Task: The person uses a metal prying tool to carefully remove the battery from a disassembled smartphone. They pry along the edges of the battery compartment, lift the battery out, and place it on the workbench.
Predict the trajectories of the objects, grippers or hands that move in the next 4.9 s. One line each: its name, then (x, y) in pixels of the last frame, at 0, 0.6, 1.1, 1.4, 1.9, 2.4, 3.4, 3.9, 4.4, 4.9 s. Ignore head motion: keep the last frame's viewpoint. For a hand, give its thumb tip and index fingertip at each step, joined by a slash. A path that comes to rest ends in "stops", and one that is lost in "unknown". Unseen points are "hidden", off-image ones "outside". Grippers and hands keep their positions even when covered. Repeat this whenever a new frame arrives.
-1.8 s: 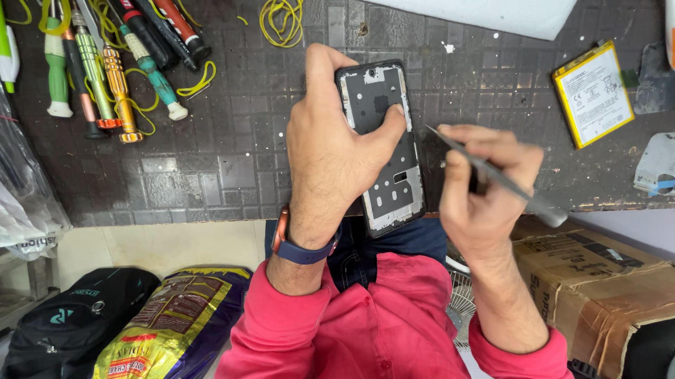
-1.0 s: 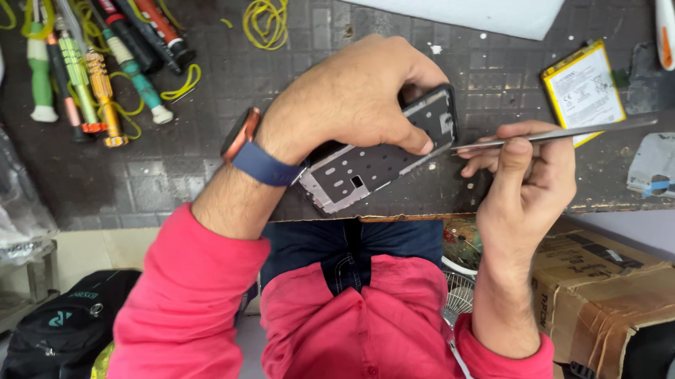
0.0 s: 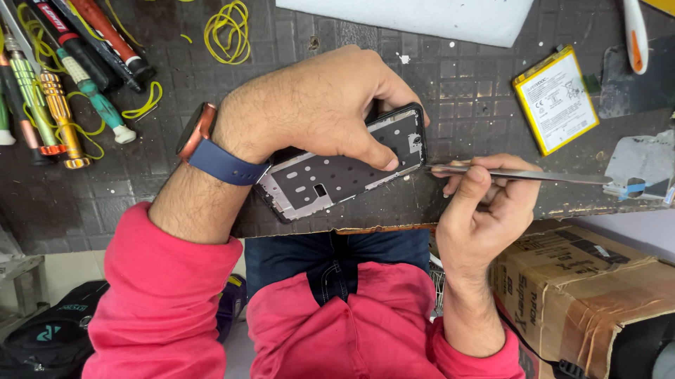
black disassembled smartphone frame: (343, 163) (344, 164) (346, 164) (346, 164) (346, 163) (346, 163) (346, 163) (343, 163) (353, 155) (351, 209)
metal tweezers (prying tool): (518, 174) (516, 180) (517, 182) (519, 183) (518, 182) (518, 181) (509, 179) (474, 201) (517, 204) (509, 210)
left hand: (388, 170)/(414, 133) (385, 167)/(414, 131) (389, 168)/(402, 135) (387, 168)/(402, 136) (389, 167)/(403, 133) (390, 167)/(399, 130) (390, 165)/(396, 129) (387, 167)/(398, 130) (393, 141)/(419, 91) (365, 175)/(338, 129)
right hand: (475, 162)/(482, 169) (469, 166)/(475, 171) (470, 167)/(479, 174) (473, 167)/(481, 173) (471, 166)/(479, 174) (470, 165)/(478, 173) (467, 166)/(471, 173) (454, 174)/(460, 161) (497, 181)/(487, 164) (479, 190)/(480, 174)

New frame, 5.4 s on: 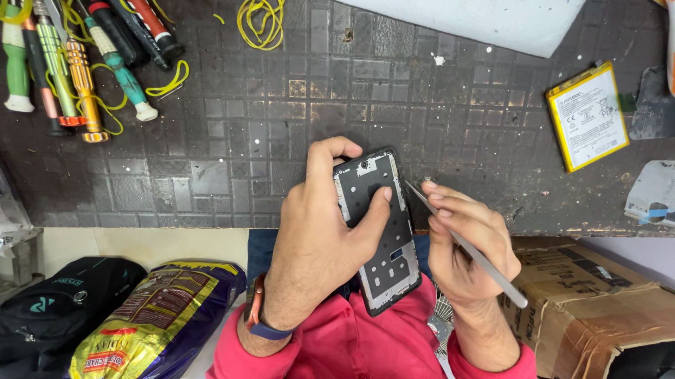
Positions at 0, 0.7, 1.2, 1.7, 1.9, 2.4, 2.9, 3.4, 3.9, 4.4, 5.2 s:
metal tweezers (prying tool): (466, 244) (446, 253) (440, 236) (443, 241) (442, 241) (430, 226) (446, 241) (438, 241) (434, 237) (443, 204) (396, 167)
right hand: (433, 208)/(448, 213) (416, 212)/(437, 218) (412, 197)/(428, 205) (414, 201)/(432, 210) (414, 200)/(429, 210) (415, 190)/(422, 202) (413, 197)/(431, 211) (412, 194)/(424, 209) (405, 185)/(415, 200) (440, 172)/(435, 166) (396, 172)/(410, 159)

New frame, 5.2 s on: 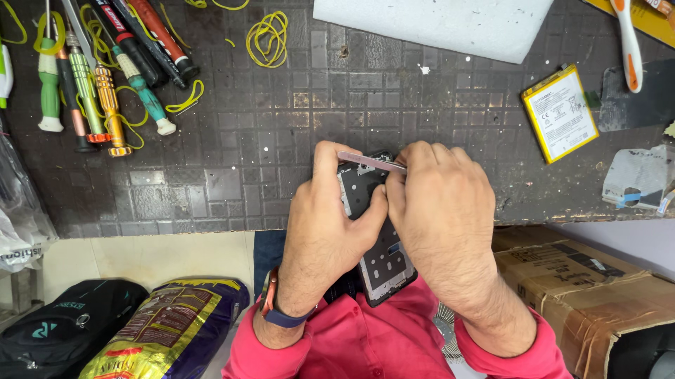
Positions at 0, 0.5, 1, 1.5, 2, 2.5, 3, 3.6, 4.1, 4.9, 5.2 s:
metal tweezers (prying tool): (397, 167) (401, 167) (406, 158) (415, 151) (422, 151) (419, 166) (403, 161) (407, 144) (421, 112) (414, 161) (405, 163)
right hand: (397, 172)/(408, 160) (397, 170)/(409, 157) (397, 162)/(411, 151) (402, 155)/(413, 145) (405, 151)/(414, 146) (396, 172)/(408, 160) (395, 171)/(414, 168) (399, 149)/(418, 144) (416, 124)/(425, 124) (392, 164)/(410, 161) (393, 162)/(409, 158)

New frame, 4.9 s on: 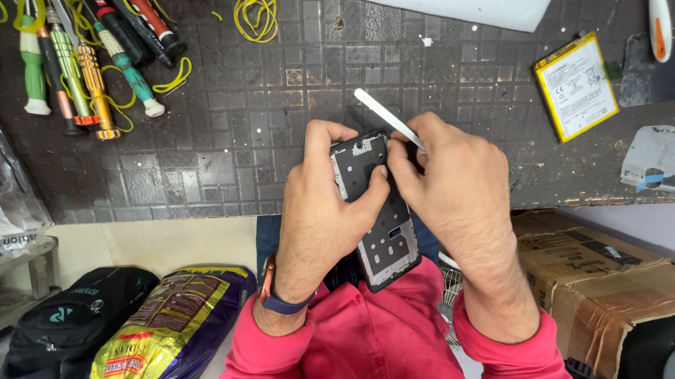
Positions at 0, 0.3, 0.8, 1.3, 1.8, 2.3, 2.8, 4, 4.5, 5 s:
metal tweezers (prying tool): (415, 139) (406, 141) (403, 133) (441, 83) (515, 64) (459, 195) (455, 204) (425, 211) stops
right hand: (391, 143)/(410, 138) (392, 141)/(410, 136) (391, 140)/(412, 131) (441, 92)/(437, 109) (499, 99)/(486, 92) (422, 174)/(446, 173) (418, 174)/(441, 178) (403, 181)/(419, 188) (402, 175)/(420, 192) (403, 177)/(418, 195)

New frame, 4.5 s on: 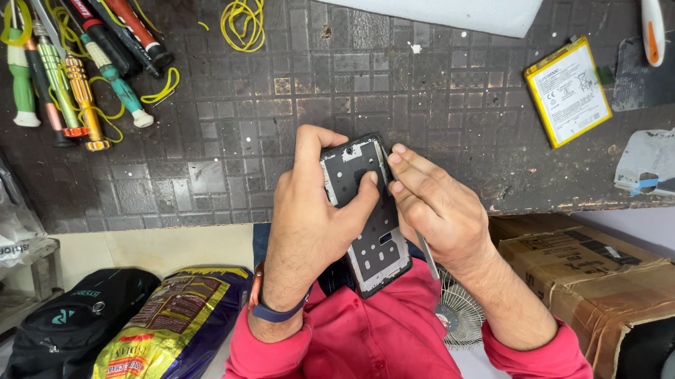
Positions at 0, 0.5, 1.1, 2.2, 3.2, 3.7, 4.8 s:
metal tweezers (prying tool): (411, 213) (413, 217) (413, 213) (435, 196) (386, 154) (455, 142) (407, 152)
right hand: (391, 179)/(409, 197) (392, 182)/(407, 200) (391, 176)/(401, 186) (419, 159)/(432, 158) (389, 144)/(399, 140) (431, 117)/(437, 127) (387, 155)/(396, 142)

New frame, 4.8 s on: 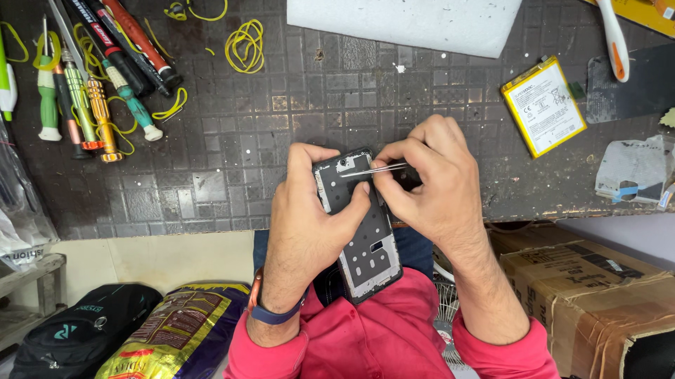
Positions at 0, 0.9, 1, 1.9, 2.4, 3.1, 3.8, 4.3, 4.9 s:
black disassembled smartphone frame: (356, 225) (357, 224) (358, 225) (361, 145) (364, 144) (356, 151) stops
metal tweezers (prying tool): (397, 166) (480, 123) (491, 125) (474, 140) (455, 154) (435, 139) (456, 133) (427, 150) (469, 137)
left hand: (364, 183)/(329, 156) (364, 183)/(329, 155) (364, 183)/(329, 156) (396, 132)/(406, 93) (400, 127)/(409, 88) (395, 139)/(403, 103) stops
right hand: (379, 168)/(386, 157) (457, 133)/(443, 136) (478, 135)/(456, 126) (452, 143)/(459, 138) (429, 150)/(436, 148) (417, 147)/(418, 145) (439, 130)/(446, 130) (409, 158)/(414, 156) (448, 135)/(455, 131)

